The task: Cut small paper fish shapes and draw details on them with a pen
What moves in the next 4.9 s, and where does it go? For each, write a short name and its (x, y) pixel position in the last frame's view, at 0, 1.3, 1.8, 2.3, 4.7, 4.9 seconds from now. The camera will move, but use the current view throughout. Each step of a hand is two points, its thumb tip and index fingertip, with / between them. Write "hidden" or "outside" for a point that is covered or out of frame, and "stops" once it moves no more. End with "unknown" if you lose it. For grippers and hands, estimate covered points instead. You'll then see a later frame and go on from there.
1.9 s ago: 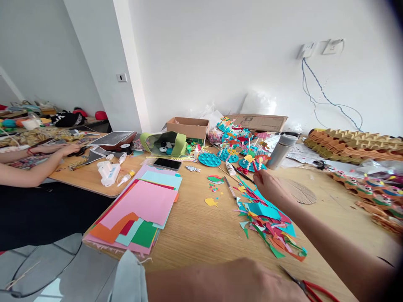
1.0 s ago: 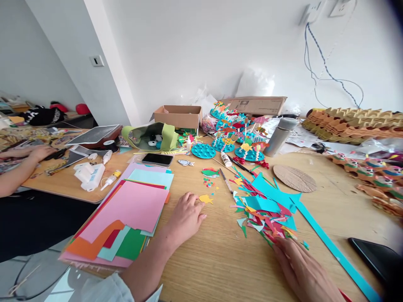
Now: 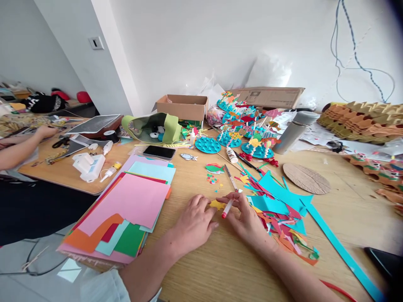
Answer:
red and white pen: (229, 206) (243, 217) (220, 168) (221, 171) (212, 160) (213, 159)
left hand: (217, 223)/(217, 215) (221, 231)/(221, 214) stops
right hand: (225, 209)/(227, 201) (235, 209)/(234, 205) (219, 171)/(218, 163) (224, 171)/(219, 163) (209, 160)/(209, 156) (211, 159)/(212, 155)

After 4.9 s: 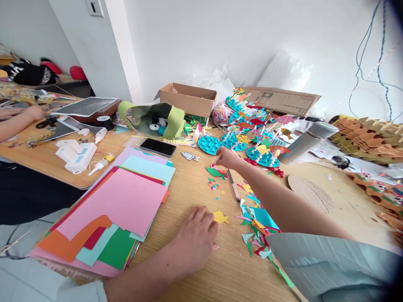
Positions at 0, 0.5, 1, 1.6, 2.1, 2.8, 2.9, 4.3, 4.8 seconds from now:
red and white pen: (216, 161) (221, 170) (221, 171) (222, 172) (209, 191) (210, 193) (210, 193) (228, 169) (223, 172)
green paper fish: (215, 172) (213, 171) (214, 171) (213, 170) (200, 191) (201, 200) stops
red paper fish: (222, 173) hidden hidden (211, 179) (201, 205) (195, 208) (195, 208) (202, 208) (200, 208)
left hand: (218, 247)/(217, 228) (218, 246)/(217, 227) (217, 244)/(217, 228) (206, 207)/(202, 188) (200, 199)/(197, 196) (196, 201)/(197, 194) (197, 202)/(197, 194) (195, 199)/(195, 196) (194, 198)/(194, 197)
right hand: (214, 161)/(215, 157) (218, 173)/(218, 168) (218, 172)/(218, 167) (217, 179)/(217, 169) (206, 199)/(206, 188) (209, 204)/(205, 193) (208, 203)/(204, 193) (231, 174)/(224, 167) (216, 178)/(219, 170)

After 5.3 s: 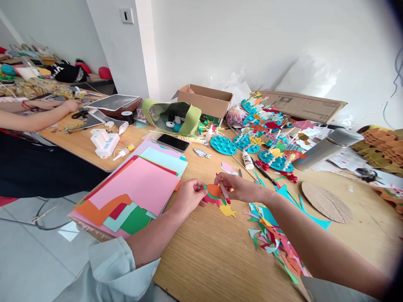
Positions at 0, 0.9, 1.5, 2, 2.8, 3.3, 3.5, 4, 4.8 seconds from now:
red and white pen: (224, 190) (219, 193) (240, 193) (242, 207) (230, 166) (230, 165) (230, 165) (228, 171) (233, 173)
green paper fish: (211, 196) (215, 202) (207, 185) stops
red paper fish: (212, 201) (208, 203) (198, 181) stops
orange paper fish: (214, 190) (210, 191) (203, 179) stops
pink paper fish: (227, 168) (227, 168) (227, 168) (227, 168) (226, 167) (223, 184) stops
left hand: (208, 191)/(207, 188) (212, 195)/(210, 192) (202, 188)/(197, 171) (213, 206)/(223, 210) (217, 221)/(223, 222) stops
right hand: (219, 197)/(216, 187) (217, 199)/(211, 191) (232, 190)/(234, 188) (236, 204)/(234, 202) (228, 169)/(228, 163) (228, 166)/(229, 161) (228, 167)/(229, 160) (230, 176)/(226, 168) (229, 173)/(229, 168)

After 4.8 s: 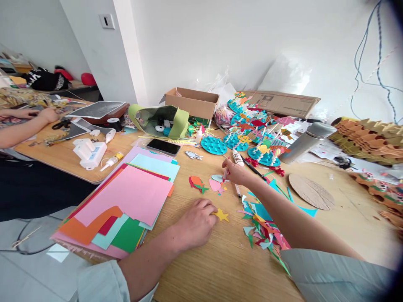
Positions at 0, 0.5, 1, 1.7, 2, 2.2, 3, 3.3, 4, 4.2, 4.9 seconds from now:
red and white pen: (225, 173) hidden hidden (231, 174) (226, 198) (224, 182) (231, 179) (230, 209) (259, 203) (257, 210) (259, 203)
light blue paper fish: (217, 178) hidden hidden (220, 183) (219, 222) (219, 222) (219, 222) (217, 219) (213, 213) (214, 211) (217, 202)
pink paper fish: (215, 185) (215, 185) (215, 185) (215, 185) (215, 185) (215, 185) (219, 184) (223, 221) (219, 223) stops
left hand: (214, 223)/(218, 222) (214, 223)/(218, 223) (214, 223)/(218, 223) (213, 220)/(219, 222) (204, 202)/(212, 204) (208, 208)/(215, 211) (214, 225)/(218, 222) (207, 216)/(215, 216) (201, 207)/(213, 206) (203, 210)/(216, 210) (209, 210)/(222, 210)

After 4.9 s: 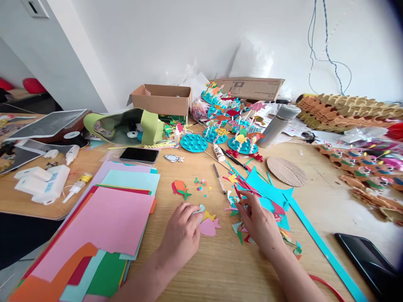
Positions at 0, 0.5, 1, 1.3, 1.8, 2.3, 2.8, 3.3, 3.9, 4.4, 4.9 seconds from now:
red and white pen: (241, 197) (237, 180) (232, 181) (229, 182) (225, 183) stops
gray pen with black tip: (219, 178) (219, 178) (219, 178) (216, 181) (248, 225) (221, 230) (230, 228) (225, 225) (225, 226) (251, 218) (228, 217)
yellow paper fish: (209, 216) (209, 216) (209, 216) (209, 216) (209, 216) (209, 216) (209, 216) (209, 216) (204, 206) stops
light blue paper fish: (200, 210) (196, 219) (196, 219) (196, 219) (197, 219) (194, 207) (194, 217) stops
left hand: (193, 219)/(207, 216) (182, 207)/(192, 201) (184, 206)/(193, 201) (185, 209)/(194, 205) (196, 221)/(198, 220) (187, 212)/(195, 210) (195, 226)/(208, 223) (195, 224)/(205, 218) (197, 221)/(207, 214) (208, 246)/(213, 241) (202, 246)/(211, 234)
right hand: (236, 203)/(235, 191) (241, 188)/(237, 185) (224, 180)/(218, 179) (216, 184)/(218, 187) (234, 213)/(228, 207) (222, 240)/(207, 237) (223, 233)/(212, 227) (224, 233)/(212, 231) (223, 232)/(211, 229) (252, 215)/(237, 212) (238, 205)/(225, 212)

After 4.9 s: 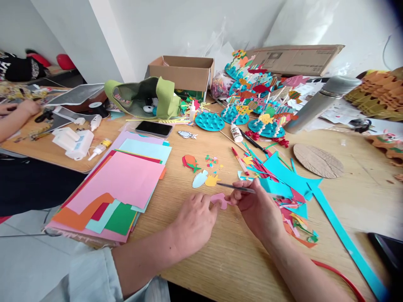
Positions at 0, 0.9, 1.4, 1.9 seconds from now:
gray pen with black tip: (238, 188) (248, 189) (245, 188) (249, 194)
left hand: (207, 214)/(217, 206) (220, 221)/(222, 205) (227, 225)/(219, 210) (227, 227)/(219, 203)
right hand: (251, 179)/(236, 185) (224, 186)/(228, 189) (221, 186)/(226, 190) (224, 188)/(228, 191)

